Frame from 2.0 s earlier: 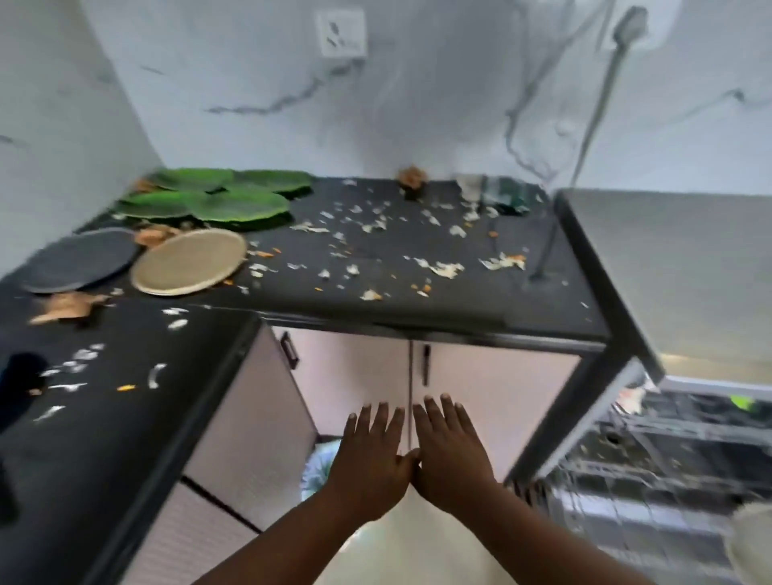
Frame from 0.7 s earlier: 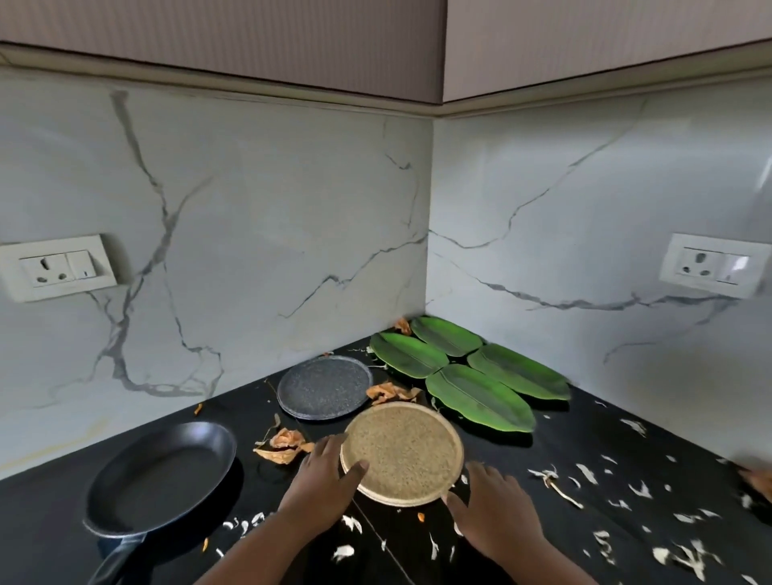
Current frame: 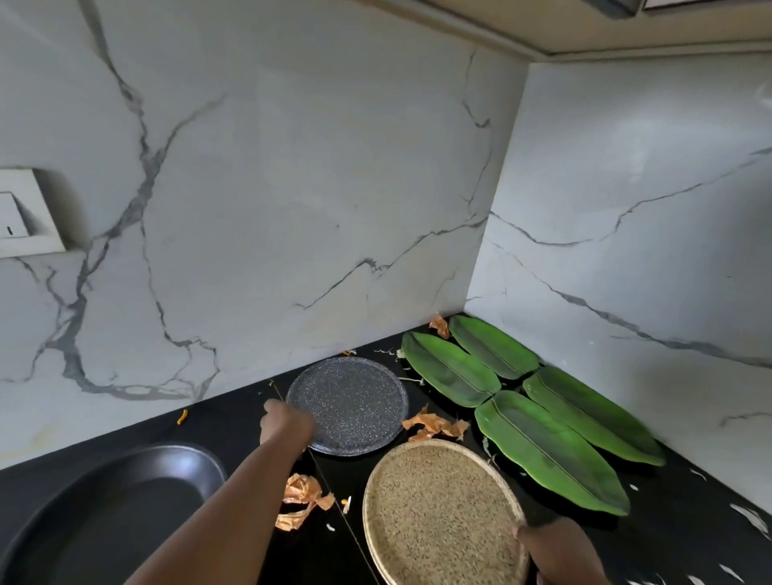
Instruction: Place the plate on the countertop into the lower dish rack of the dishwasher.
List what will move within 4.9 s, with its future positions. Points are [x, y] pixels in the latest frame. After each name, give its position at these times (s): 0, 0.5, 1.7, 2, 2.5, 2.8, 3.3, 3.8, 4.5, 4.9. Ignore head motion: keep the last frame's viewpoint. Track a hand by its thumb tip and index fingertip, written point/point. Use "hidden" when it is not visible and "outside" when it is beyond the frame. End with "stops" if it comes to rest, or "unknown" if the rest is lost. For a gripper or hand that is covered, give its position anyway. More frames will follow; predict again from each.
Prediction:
dark gray speckled round plate: [347, 405] [352, 403] outside hidden hidden hidden hidden hidden hidden hidden
right hand: [516, 535]/[531, 557] [527, 527]/[523, 539] unknown

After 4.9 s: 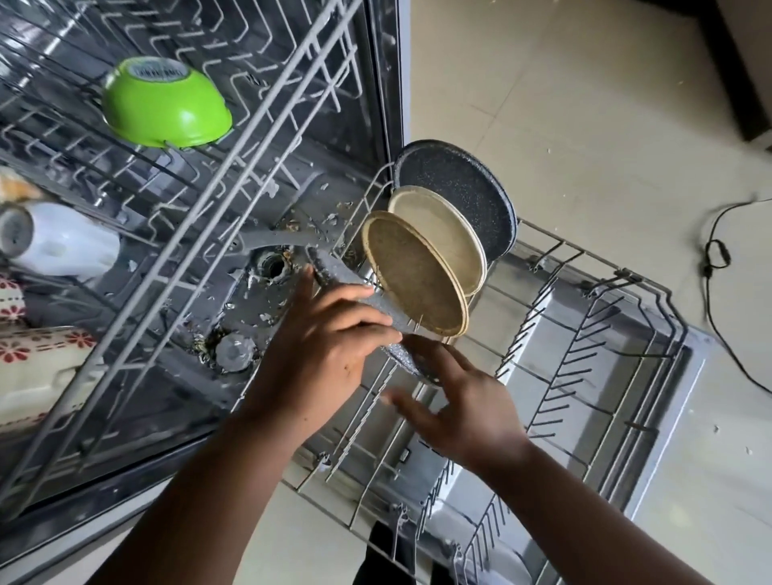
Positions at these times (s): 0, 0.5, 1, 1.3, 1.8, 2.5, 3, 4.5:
dark gray speckled round plate: [372, 317] [391, 281] [383, 277] [391, 270] [383, 288] [380, 302] [394, 304] hidden
left hand: [362, 332]/[392, 326] [358, 375]/[328, 316] [354, 424]/[330, 374] [359, 431]/[338, 383] [357, 431]/[337, 384] [359, 432]/[341, 386] [365, 430]/[347, 383] unknown
right hand: [392, 389]/[404, 333] [432, 313]/[429, 283] [423, 302]/[431, 295] [438, 304]/[446, 292] [437, 323]/[446, 312] [428, 328]/[435, 309] [434, 354]/[448, 356] unknown

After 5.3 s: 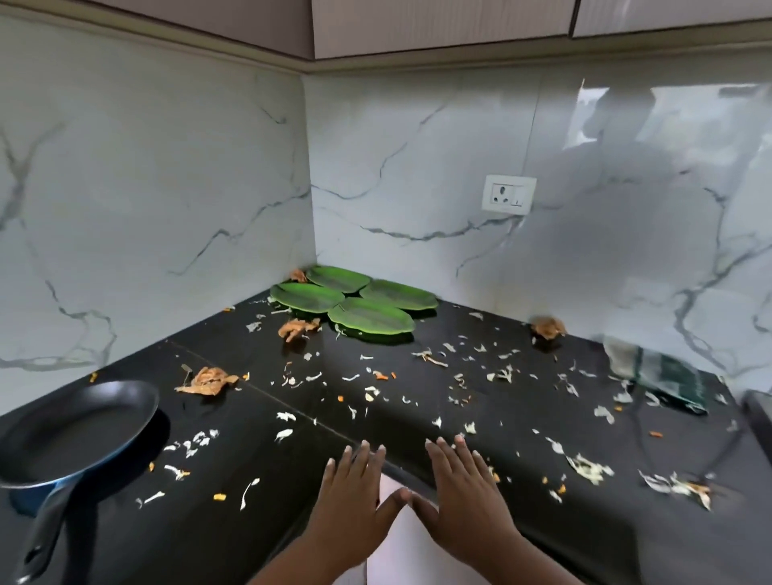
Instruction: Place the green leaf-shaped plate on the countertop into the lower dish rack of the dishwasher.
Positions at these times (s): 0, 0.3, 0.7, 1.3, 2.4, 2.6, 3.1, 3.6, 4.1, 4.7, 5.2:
green leaf-shaped plate: [306, 297] [306, 297] [306, 297] [309, 296] [329, 274] [350, 286] [451, 460] outside outside hidden hidden
green leaf-shaped plate: [372, 317] [372, 317] [372, 317] [371, 309] [442, 299] [481, 326] [695, 557] outside hidden hidden hidden
left hand: [404, 491]/[380, 436] [394, 403]/[362, 382] [320, 318]/[320, 326] [307, 297]/[300, 301] [290, 272]/[304, 275] [328, 303]/[329, 291] [422, 492]/[437, 461] outside unknown
right hand: [405, 484]/[429, 428] [407, 402]/[420, 362] [380, 340]/[399, 333] [382, 322]/[385, 327] [472, 279]/[439, 285] [505, 311]/[490, 310] outside/[731, 552] unknown

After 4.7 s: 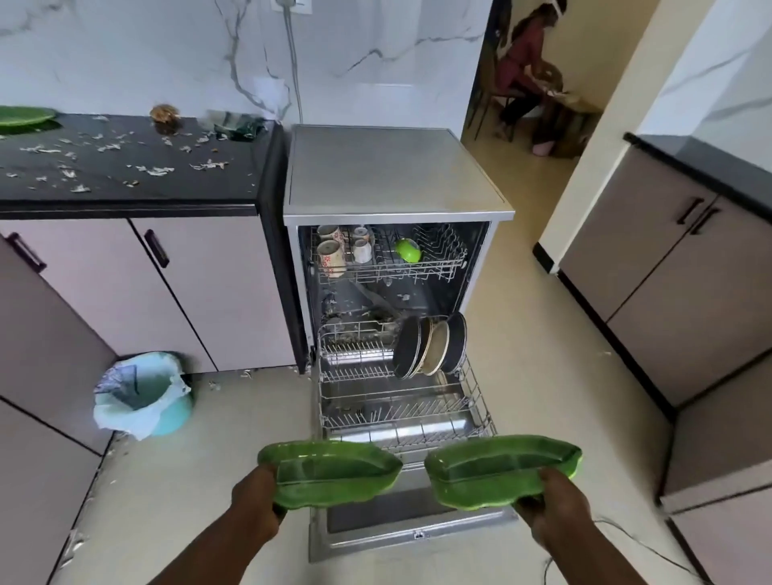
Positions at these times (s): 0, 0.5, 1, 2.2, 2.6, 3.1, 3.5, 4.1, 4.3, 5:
green leaf-shaped plate: [330, 473] [340, 441] [353, 417] [358, 448] [360, 445] [361, 438] [361, 438] [361, 438] hidden hidden
green leaf-shaped plate: [502, 470] [475, 448] [457, 399] [443, 420] [441, 413] [450, 416] [450, 416] hidden hidden hidden
left hand: [285, 469]/[286, 463] [300, 438]/[303, 440] [323, 412]/[323, 415] [347, 442]/[347, 427] [346, 429]/[343, 438] [377, 424]/[359, 411] [361, 434]/[336, 405] [112, 370]/[96, 340] outside outside
right hand: [534, 470]/[536, 468] [502, 446]/[493, 434] [476, 412]/[474, 407] [460, 428]/[463, 430] [456, 419]/[476, 424] [411, 432]/[425, 428] [379, 432]/[396, 395] [132, 367]/[169, 312] [12, 336]/[57, 283] outside

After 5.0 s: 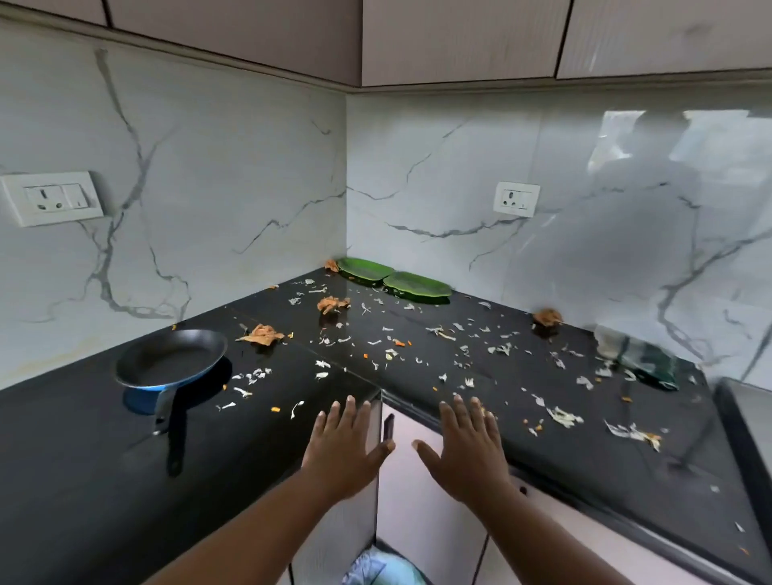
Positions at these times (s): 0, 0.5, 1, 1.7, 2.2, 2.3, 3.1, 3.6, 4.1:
green leaf-shaped plate: [365, 269] [365, 269] [365, 269] [365, 269] [367, 264] [368, 263] [384, 301] [404, 364] outside
green leaf-shaped plate: [417, 286] [417, 286] [417, 286] [417, 286] [419, 280] [424, 281] [484, 294] [566, 427] outside
left hand: [392, 442]/[365, 395] [392, 353]/[365, 336] [390, 301]/[374, 298] [379, 274]/[372, 284] [373, 275]/[375, 274] [370, 268]/[368, 267] [348, 282]/[359, 286] [375, 367]/[396, 351] outside
right hand: [417, 433]/[445, 392] [417, 352]/[436, 330] [424, 318]/[444, 311] [413, 289]/[432, 287] [425, 287]/[425, 287] [431, 287]/[432, 286] [514, 288]/[503, 294] [588, 428]/[588, 433] outside

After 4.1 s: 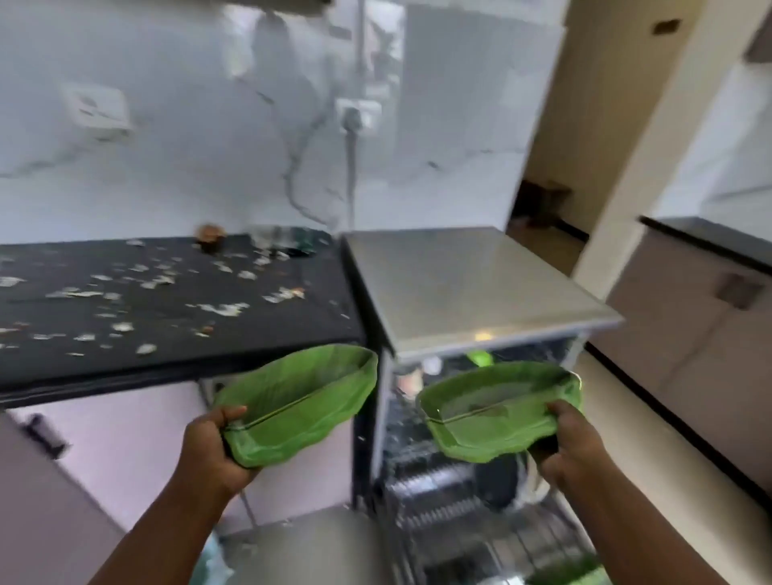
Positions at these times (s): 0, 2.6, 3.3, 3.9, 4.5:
green leaf-shaped plate: [297, 404] [454, 568] [462, 562] stops
green leaf-shaped plate: [499, 409] [539, 525] [545, 518] [553, 517] [553, 517]
left hand: [253, 422]/[271, 382] [449, 580]/[433, 579] [452, 560]/[434, 567] [494, 555]/[459, 532] [468, 519]/[413, 456]
right hand: [539, 400]/[530, 399] [557, 528]/[571, 523] [565, 516]/[585, 517] [511, 576]/[518, 562] [467, 509]/[476, 453]

